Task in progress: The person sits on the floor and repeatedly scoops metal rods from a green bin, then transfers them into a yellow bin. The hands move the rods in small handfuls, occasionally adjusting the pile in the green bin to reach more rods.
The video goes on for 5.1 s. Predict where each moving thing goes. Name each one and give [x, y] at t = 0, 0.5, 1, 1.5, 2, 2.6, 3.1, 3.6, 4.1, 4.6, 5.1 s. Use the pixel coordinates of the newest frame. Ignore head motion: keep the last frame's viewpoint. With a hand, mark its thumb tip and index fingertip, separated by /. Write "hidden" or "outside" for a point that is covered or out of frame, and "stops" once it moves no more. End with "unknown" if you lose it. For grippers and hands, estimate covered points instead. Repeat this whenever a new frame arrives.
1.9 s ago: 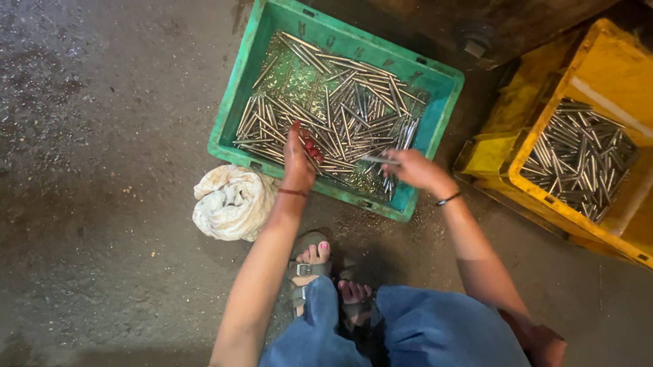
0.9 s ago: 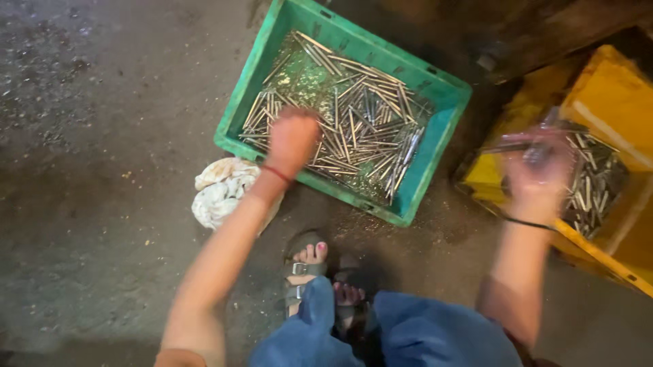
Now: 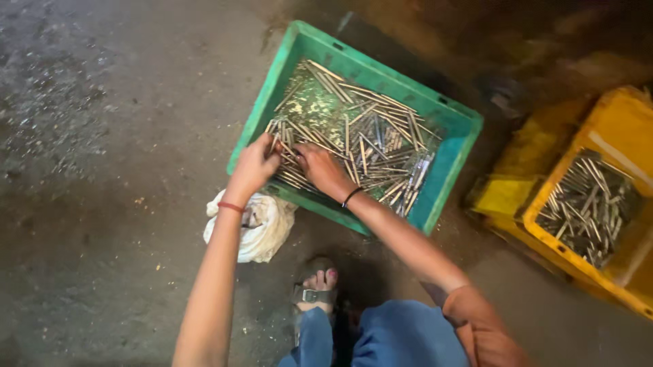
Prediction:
bunch of metal rods: hidden hidden [279, 161] [281, 145] [269, 145] [250, 145] [221, 147] hidden hidden hidden [461, 169]
bunch of metal rods: hidden hidden hidden hidden [331, 168] [320, 167] [312, 166] [333, 173] [354, 180] [370, 181] [539, 199]
left hand: [279, 154]/[277, 149] [274, 159]/[275, 163] [277, 162]/[271, 160] [286, 154]/[281, 154] [279, 159]/[281, 164] [263, 152]/[266, 152] [243, 147]/[250, 149] [284, 170]/[282, 173] [293, 158]/[293, 160] [296, 165]/[294, 164] [447, 158]/[443, 153]
right hand: [299, 158]/[297, 147] [323, 182]/[330, 178] [327, 173]/[325, 169] [326, 186]/[326, 177] [331, 157]/[327, 164] [312, 180]/[314, 172] [312, 169]/[314, 173] [310, 187]/[310, 175] [351, 180]/[350, 182] [367, 178]/[363, 184] [532, 207]/[538, 209]

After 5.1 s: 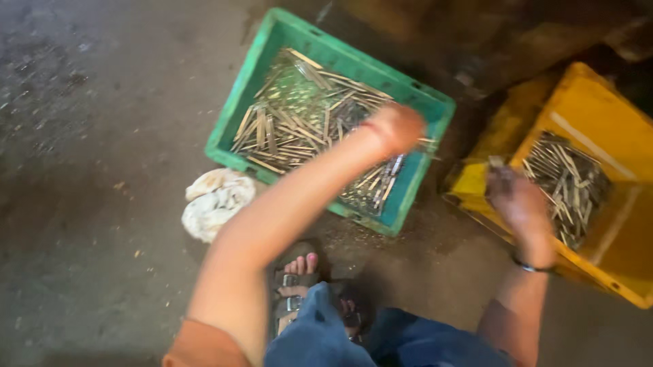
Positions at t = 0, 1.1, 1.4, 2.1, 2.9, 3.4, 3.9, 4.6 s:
bunch of metal rods: hidden hidden hidden [270, 117] [258, 90] [294, 79] outside hidden
left hand: [413, 135]/[410, 131] [269, 139]/[256, 137] [265, 134]/[259, 136] [268, 130]/[258, 129] [259, 103]/[251, 102] [296, 100]/[292, 95] [650, 246]/outside [274, 122]/[274, 121]
right hand: [491, 179]/[498, 182] [350, 141]/[346, 139] [313, 132]/[308, 133] [294, 125]/[305, 116] [277, 120]/[290, 119] [309, 129]/[316, 132] [602, 226]/[620, 221] [380, 147]/[377, 139]

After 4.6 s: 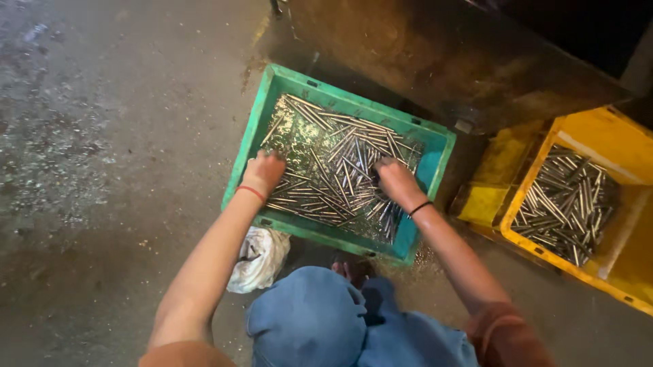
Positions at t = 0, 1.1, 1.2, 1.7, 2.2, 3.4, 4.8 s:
bunch of metal rods: hidden hidden hidden [406, 162] [378, 171] [408, 141] hidden
left hand: [275, 166]/[275, 165] [277, 163]/[277, 166] [290, 160]/[289, 160] [325, 199]/[325, 193] [323, 207]/[317, 209] [347, 164]/[327, 158] [346, 173]/[341, 170]
right hand: [382, 179]/[378, 171] [382, 174]/[379, 164] [381, 180]/[376, 171] [396, 165]/[396, 166] [380, 176]/[385, 171] [406, 148]/[408, 154] [402, 148]/[409, 149]

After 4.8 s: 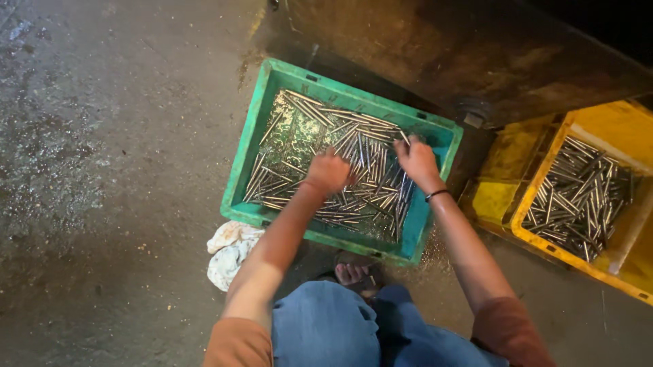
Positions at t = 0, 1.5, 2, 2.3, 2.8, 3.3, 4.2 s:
bunch of metal rods: [404, 139] [387, 142] [469, 147] [408, 153] [359, 127] [366, 142] [370, 157]
bunch of metal rods: hidden hidden [291, 154] [291, 143] [290, 125] [290, 109] hidden
left hand: [345, 175]/[340, 172] [322, 194]/[317, 191] [287, 143]/[298, 150] [298, 128]/[297, 120] [293, 120]/[290, 119] [295, 108]/[295, 113] [305, 124]/[304, 127]
right hand: [401, 147]/[408, 147] [382, 150]/[392, 152] [466, 138]/[457, 145] [401, 136]/[402, 144] [368, 130]/[365, 113] [365, 149]/[371, 139] [380, 164]/[385, 156]

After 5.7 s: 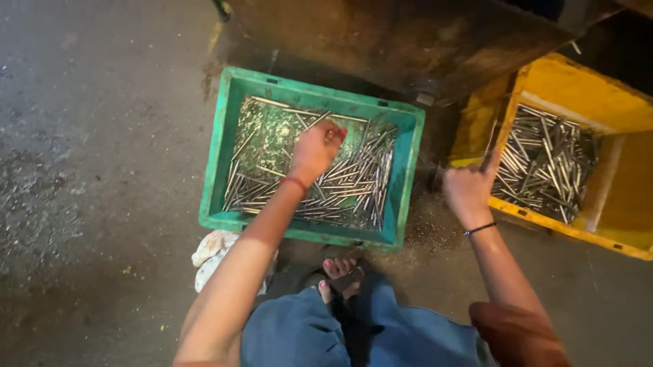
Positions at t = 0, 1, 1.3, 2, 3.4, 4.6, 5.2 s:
bunch of metal rods: hidden hidden hidden hidden [324, 204] [330, 209] [318, 174]
bunch of metal rods: hidden hidden hidden hidden [265, 177] hidden [256, 162]
left hand: [345, 131]/[338, 130] [286, 211]/[279, 210] [298, 197]/[298, 198] [305, 206]/[302, 203] [268, 173]/[277, 177] [280, 191]/[279, 192] [256, 166]/[253, 164]
right hand: [453, 175]/[455, 176] [343, 196]/[340, 191] [356, 196]/[353, 187] [346, 200]/[343, 195] [324, 217]/[320, 207] [338, 215]/[337, 207] [331, 142]/[328, 166]

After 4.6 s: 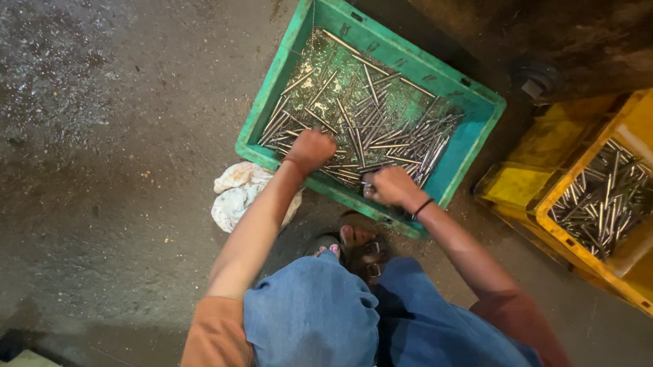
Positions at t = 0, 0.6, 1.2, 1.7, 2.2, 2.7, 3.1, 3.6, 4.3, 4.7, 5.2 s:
bunch of metal rods: [368, 183] [375, 144] [343, 110] [369, 153] [582, 204] outside outside hidden hidden hidden hidden
bunch of metal rods: hidden [318, 110] [324, 118] [330, 125] [521, 172] hidden hidden hidden hidden hidden hidden
left hand: [326, 148]/[324, 149] [317, 114]/[314, 111] [317, 139]/[315, 140] [331, 140]/[323, 136] [504, 175]/[485, 171] outside/[623, 231] [501, 142]/[490, 128] [340, 160]/[337, 149] [332, 156]/[326, 148] [361, 160]/[366, 147] [344, 144]/[347, 145]
right hand: [375, 192]/[376, 183] [402, 116]/[389, 140] [337, 116]/[350, 111] [354, 139]/[359, 132] [566, 180]/[575, 177] [639, 314]/outside outside [443, 151]/[435, 140] [443, 153]/[440, 152] [410, 166]/[414, 155] [378, 199]/[374, 186]

